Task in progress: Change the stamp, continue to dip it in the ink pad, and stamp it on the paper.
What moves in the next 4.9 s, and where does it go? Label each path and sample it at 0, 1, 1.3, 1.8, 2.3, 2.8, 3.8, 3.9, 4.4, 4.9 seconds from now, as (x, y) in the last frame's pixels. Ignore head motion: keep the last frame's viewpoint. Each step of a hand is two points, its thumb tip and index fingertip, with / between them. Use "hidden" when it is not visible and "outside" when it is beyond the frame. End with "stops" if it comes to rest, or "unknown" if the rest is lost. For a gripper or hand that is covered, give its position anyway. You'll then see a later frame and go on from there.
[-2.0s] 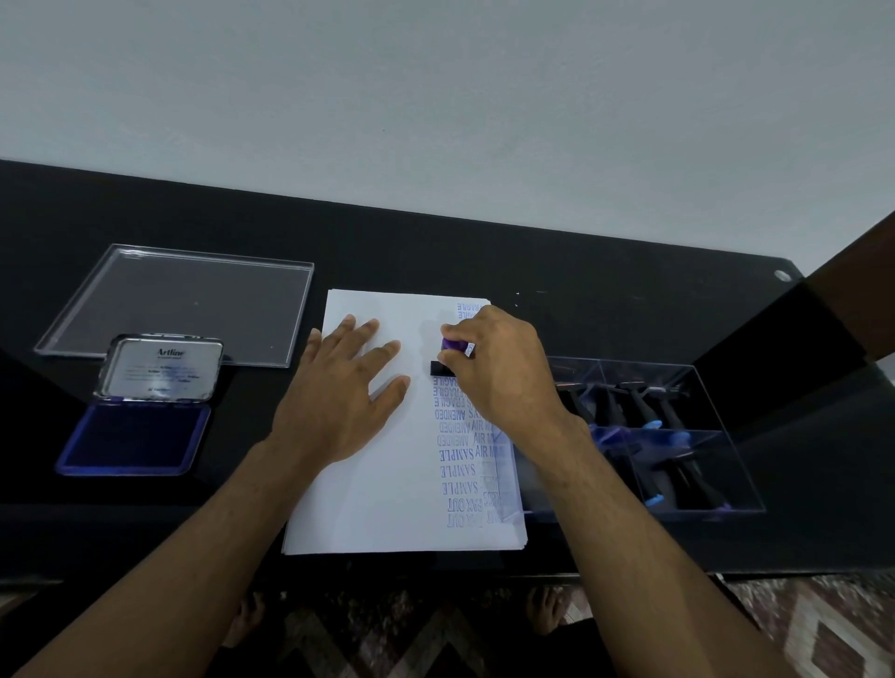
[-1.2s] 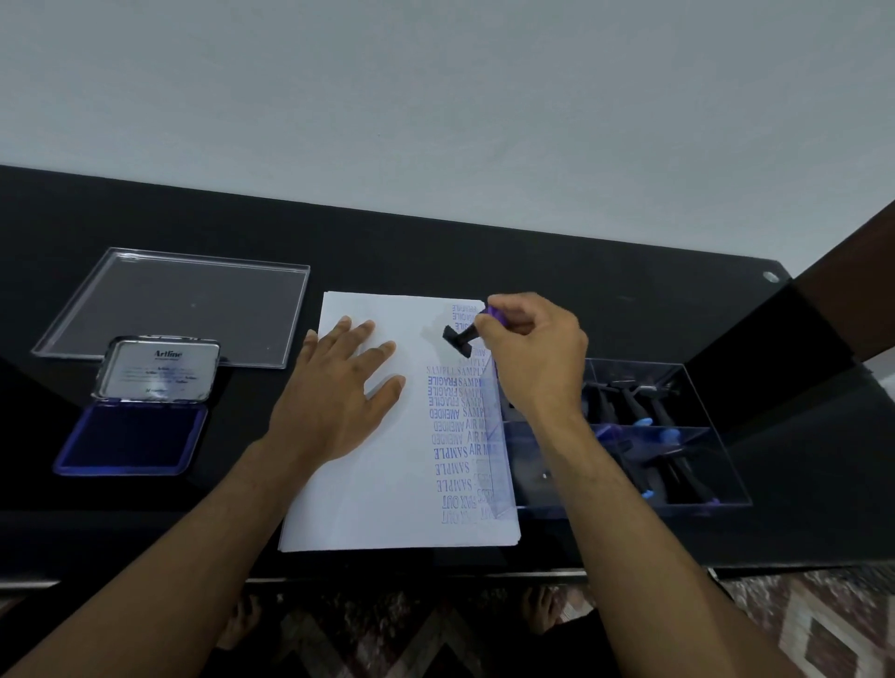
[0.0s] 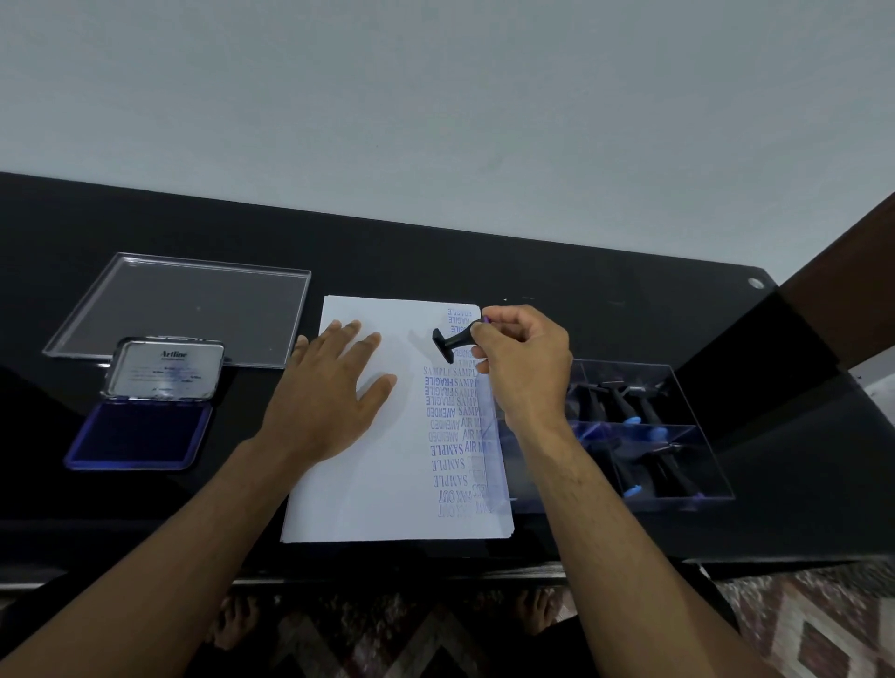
black rubber stamp with purple knob: (459, 338) (153, 395) (125, 407) (111, 414) (114, 418) (114, 419) (113, 415) (112, 416) (114, 415) (166, 389)
left hand: (388, 374)/(374, 334) (81, 472)/(59, 423) (84, 471)/(63, 422) (82, 470)/(67, 420) (84, 469)/(68, 419) (84, 469)/(68, 419) (83, 468)/(67, 419) (83, 469)/(68, 420) (84, 469)/(68, 420) (130, 445)/(108, 393)
right hand: (480, 325)/(482, 313) (151, 386)/(147, 359) (119, 402)/(111, 375) (96, 415)/(93, 384) (101, 419)/(99, 389) (101, 426)/(101, 401) (101, 419)/(97, 384) (100, 422)/(96, 385) (102, 420)/(98, 385) (158, 390)/(159, 351)

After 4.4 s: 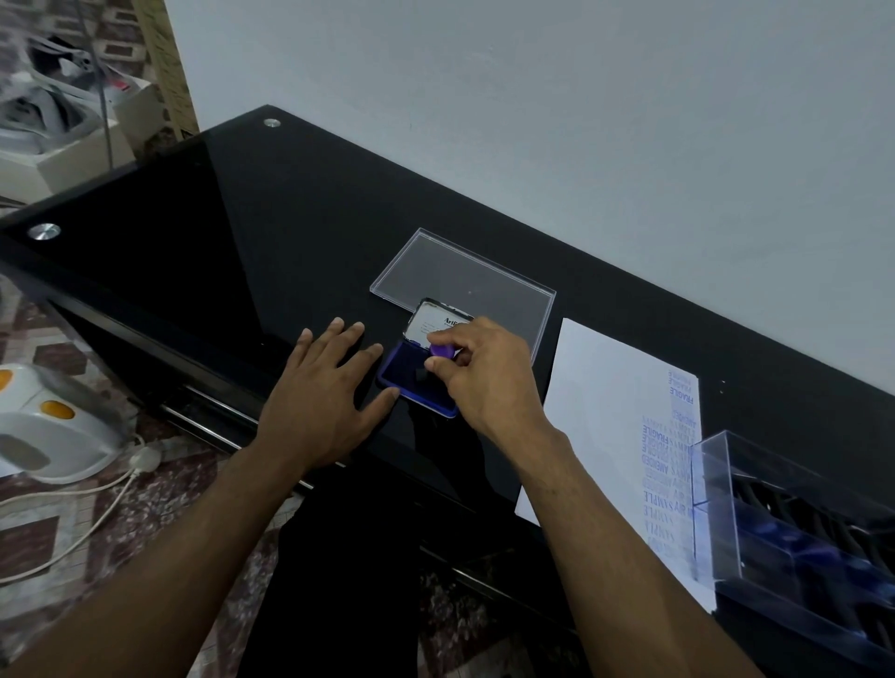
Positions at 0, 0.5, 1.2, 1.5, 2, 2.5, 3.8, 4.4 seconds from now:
black rubber stamp with purple knob: (436, 358) (487, 355) (688, 410) (703, 407) (684, 402) (680, 402) stops
left hand: (394, 388)/(375, 344) (438, 385)/(417, 336) (617, 425)/(600, 381) (638, 424)/(618, 380) (634, 410)/(615, 378) stops
right hand: (431, 358)/(431, 331) (485, 354)/(491, 324) (692, 404)/(696, 387) (708, 398)/(714, 383) (686, 391)/(693, 373) (681, 393)/(688, 375) (674, 397)/(678, 382) (674, 397)/(678, 383)

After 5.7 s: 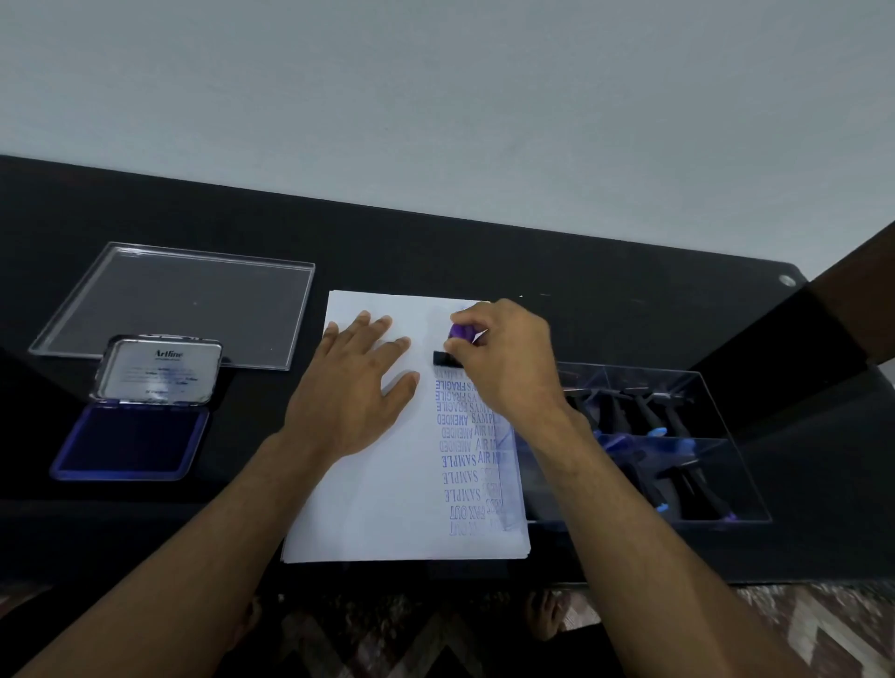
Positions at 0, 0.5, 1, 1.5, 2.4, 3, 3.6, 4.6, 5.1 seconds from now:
black rubber stamp with purple knob: (454, 345) (486, 328) (486, 329) (420, 333) (108, 410) (92, 422) stops
left hand: (413, 370)/(401, 338) (412, 370)/(402, 339) (412, 371)/(402, 339) (361, 377)/(348, 332) (51, 484)/(29, 426) (51, 487)/(58, 428) stops
right hand: (451, 335)/(456, 316) (507, 311)/(512, 299) (506, 312)/(511, 300) (438, 316)/(440, 297) (102, 406)/(102, 373) (70, 423)/(75, 387) (79, 430)/(84, 401) (74, 425)/(77, 385) (76, 423)/(82, 386)

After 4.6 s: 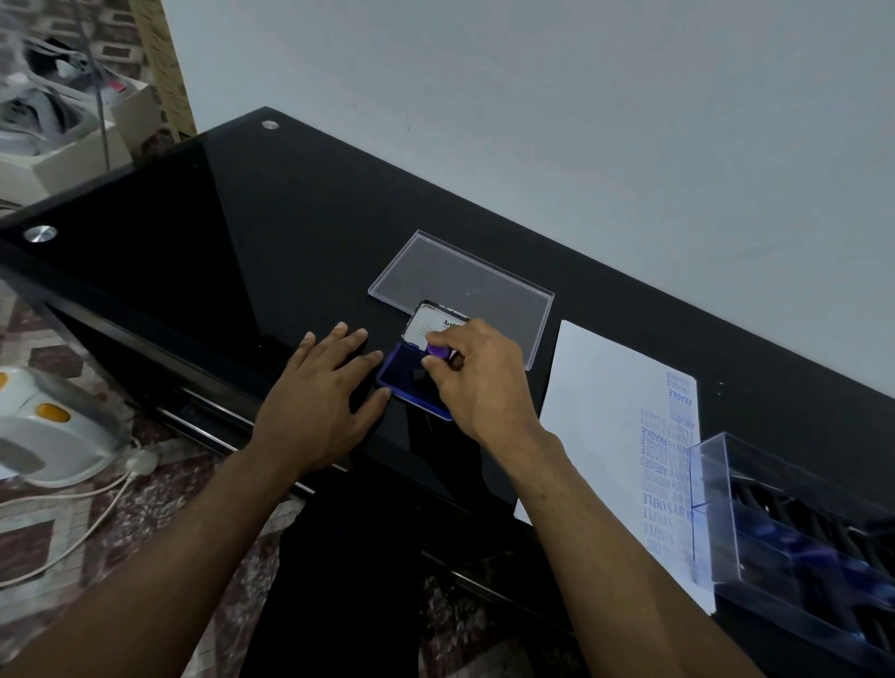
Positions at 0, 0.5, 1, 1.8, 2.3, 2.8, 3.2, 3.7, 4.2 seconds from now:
black rubber stamp with purple knob: (434, 358) (433, 358) (435, 360) (528, 363) (682, 392) (693, 393) (679, 394) stops
left hand: (385, 389)/(376, 353) (386, 389)/(376, 353) (385, 389)/(376, 353) (465, 382)/(450, 334) (614, 408)/(598, 363) (640, 403)/(622, 370) (633, 404)/(613, 374) stops
right hand: (429, 355)/(431, 328) (429, 354)/(432, 330) (430, 356)/(433, 333) (525, 362)/(532, 338) (688, 384)/(693, 368) (699, 382)/(705, 366) (684, 384)/(690, 370) (679, 384)/(686, 370) (676, 386)/(682, 369)

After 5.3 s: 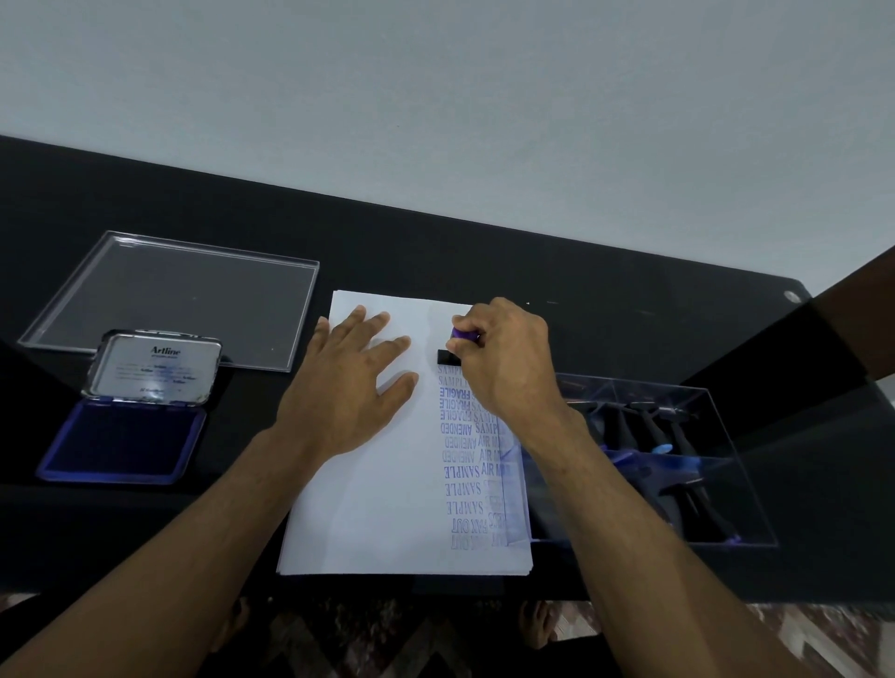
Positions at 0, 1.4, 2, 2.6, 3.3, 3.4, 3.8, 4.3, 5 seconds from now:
black rubber stamp with purple knob: (457, 345) (458, 344) (490, 335) (533, 349) (657, 501) (649, 505) (617, 497) (610, 521) (610, 521)
left hand: (413, 369)/(402, 337) (413, 371)/(403, 337) (411, 370)/(404, 335) (425, 377)/(411, 335) (595, 492)/(583, 440) (589, 499)/(584, 447) stops
right hand: (453, 336)/(459, 321) (456, 332)/(459, 322) (499, 322)/(506, 305) (545, 336)/(557, 322) (639, 501)/(658, 495) (630, 508)/(649, 502) (608, 502)/(604, 487) (672, 496)/(654, 497) (677, 516)/(688, 579)

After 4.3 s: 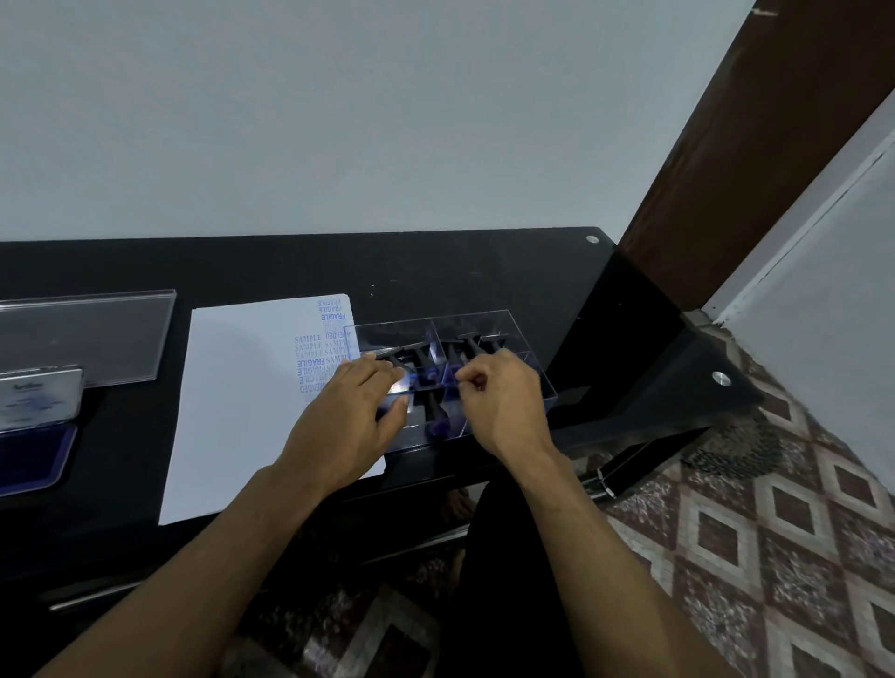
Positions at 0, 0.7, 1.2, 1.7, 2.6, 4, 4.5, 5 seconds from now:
black rubber stamp with light blue knob: (478, 351) (478, 351) (477, 354) (465, 367) (127, 413) (28, 429) (38, 430) (37, 430)
left hand: (402, 398)/(399, 369) (403, 397)/(398, 366) (403, 398)/(399, 367) (400, 397)/(389, 358) (12, 480)/outside outside stops
right hand: (469, 380)/(457, 384) (471, 391)/(492, 433) (486, 382)/(476, 362) (466, 373)/(461, 352) (83, 426)/(59, 402) outside outside outside

